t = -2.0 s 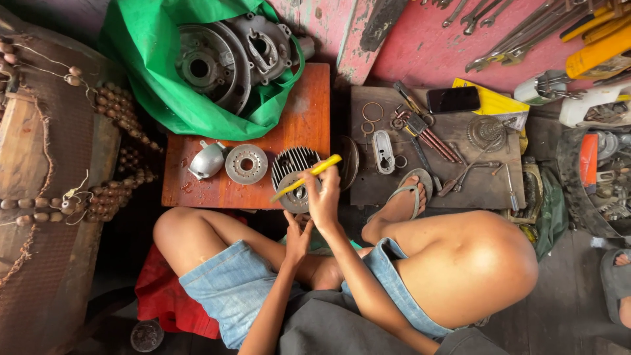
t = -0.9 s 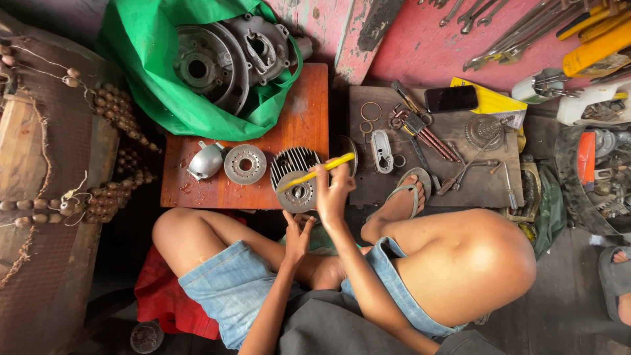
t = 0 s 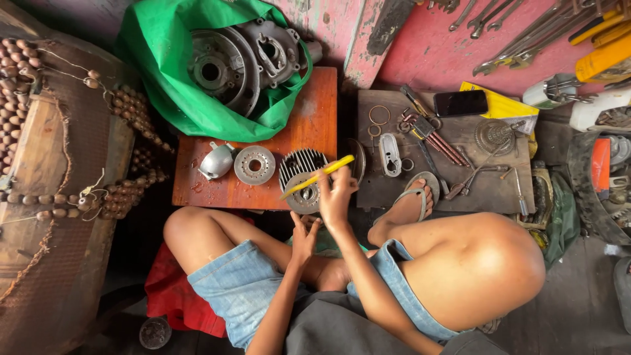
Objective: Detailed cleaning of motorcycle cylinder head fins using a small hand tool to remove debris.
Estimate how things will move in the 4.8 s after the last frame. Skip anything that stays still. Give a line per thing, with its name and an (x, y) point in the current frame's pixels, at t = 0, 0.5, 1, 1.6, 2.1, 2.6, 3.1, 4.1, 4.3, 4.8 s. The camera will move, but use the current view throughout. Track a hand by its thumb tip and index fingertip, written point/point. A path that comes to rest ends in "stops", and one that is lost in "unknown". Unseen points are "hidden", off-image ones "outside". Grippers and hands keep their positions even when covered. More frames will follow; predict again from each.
yellow-handled hand file: (317, 177) (335, 168) (316, 178) (333, 170) (327, 175) (309, 182) (333, 171) (324, 173) (328, 175) (318, 178)
right hand: (316, 171)/(324, 169) (342, 161)/(347, 160) (316, 170)/(323, 168) (339, 163)/(345, 161) (328, 166)/(335, 166) (306, 176)/(316, 173) (339, 162)/(342, 162) (325, 165)/(327, 166) (333, 165)/(338, 165) (320, 170)/(326, 169)

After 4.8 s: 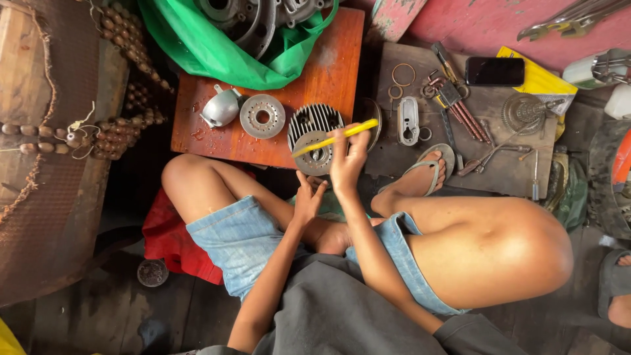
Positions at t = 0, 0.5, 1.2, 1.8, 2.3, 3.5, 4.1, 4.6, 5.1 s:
yellow-handled hand file: (335, 139) (351, 134) (351, 132) (343, 145) (353, 146) (359, 115) (340, 123) (331, 139) (329, 124)
left hand: (325, 184)/(303, 173) (327, 183)/(301, 170) (327, 183)/(301, 171) (263, 199)/(259, 182) (205, 142)/(190, 147) (190, 139)/(184, 149) (198, 144)/(186, 151) (184, 135)/(181, 150) (184, 138)/(177, 150)
right hand: (338, 130)/(344, 129) (361, 124)/(365, 124) (358, 122)/(366, 120) (345, 142)/(354, 134) (358, 145)/(393, 132) (373, 104)/(391, 87) (345, 111)/(362, 92) (334, 131)/(345, 111) (333, 111)/(342, 86)

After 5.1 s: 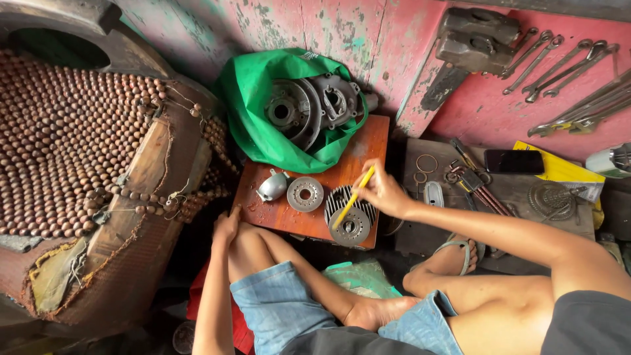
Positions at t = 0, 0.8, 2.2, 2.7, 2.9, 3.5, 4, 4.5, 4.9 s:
yellow-handled hand file: (354, 198) (353, 194) (348, 196) (350, 190) (339, 217) (347, 197) (347, 215) (369, 200) (450, 210)
left hand: (240, 206)/(231, 217) (336, 259)/(321, 230) (335, 259)/(336, 233) stops
right hand: (357, 188)/(364, 170) (355, 185)/(361, 168) (348, 188)/(357, 170) (351, 185)/(360, 168) (341, 206)/(349, 188) (349, 188)/(360, 173) (349, 204)/(357, 188) (369, 172)/(369, 166) (471, 226)/(456, 206)

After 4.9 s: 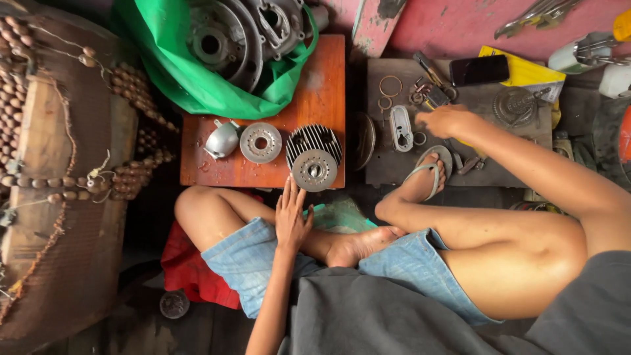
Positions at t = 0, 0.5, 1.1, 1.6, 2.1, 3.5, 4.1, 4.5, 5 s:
yellow-handled hand file: (422, 131) (502, 125) (495, 132) (409, 143) (320, 150) (310, 143) (310, 145) (311, 143) (311, 154)
right hand: (443, 143)/(427, 125) (488, 100)/(494, 72) (478, 99)/(485, 77) (375, 137)/(379, 129) (316, 138)/(318, 127) (317, 134)/(328, 119) (314, 131)/(325, 113) (316, 131)/(327, 112) (315, 144)/(323, 123)

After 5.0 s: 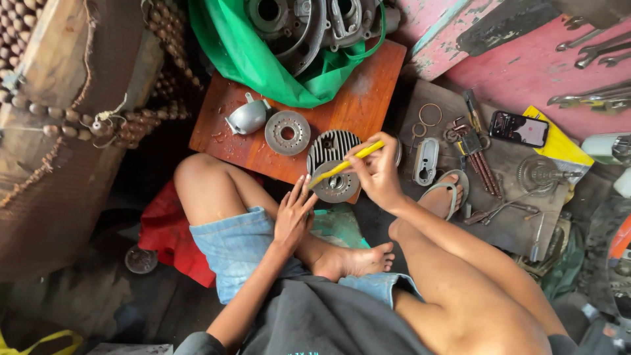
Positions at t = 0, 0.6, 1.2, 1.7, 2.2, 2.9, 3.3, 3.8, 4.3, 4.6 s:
yellow-handled hand file: (345, 166) (354, 158) (350, 158) (351, 150) (344, 164) (333, 169) (330, 167) (347, 160) (332, 173) (339, 170)
right hand: (354, 156)/(369, 137) (367, 151)/(385, 130) (365, 149)/(383, 129) (362, 141)/(379, 120) (352, 152)/(366, 128) (342, 158)/(352, 133) (337, 159)/(350, 134) (354, 153)/(372, 127) (336, 165)/(347, 133) (344, 161)/(358, 131)

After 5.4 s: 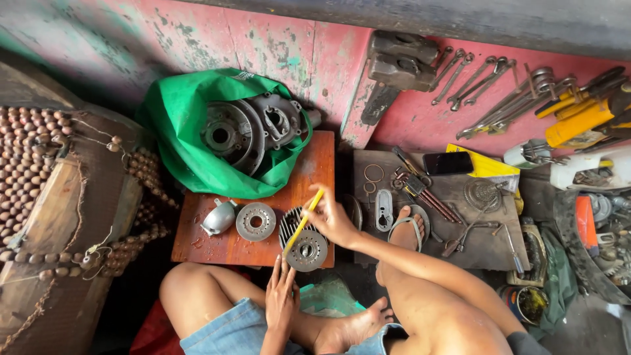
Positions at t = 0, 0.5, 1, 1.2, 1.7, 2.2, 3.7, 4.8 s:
yellow-handled hand file: (303, 223) (300, 229) (298, 240) (302, 227) (297, 240) (305, 215) (436, 198) (296, 231)
right hand: (306, 215)/(312, 188) (303, 222)/(306, 193) (299, 231)/(299, 203) (306, 217)/(311, 189) (299, 231)/(299, 203) (311, 207)/(320, 182) (431, 172)/(446, 167) (295, 221)/(303, 203)

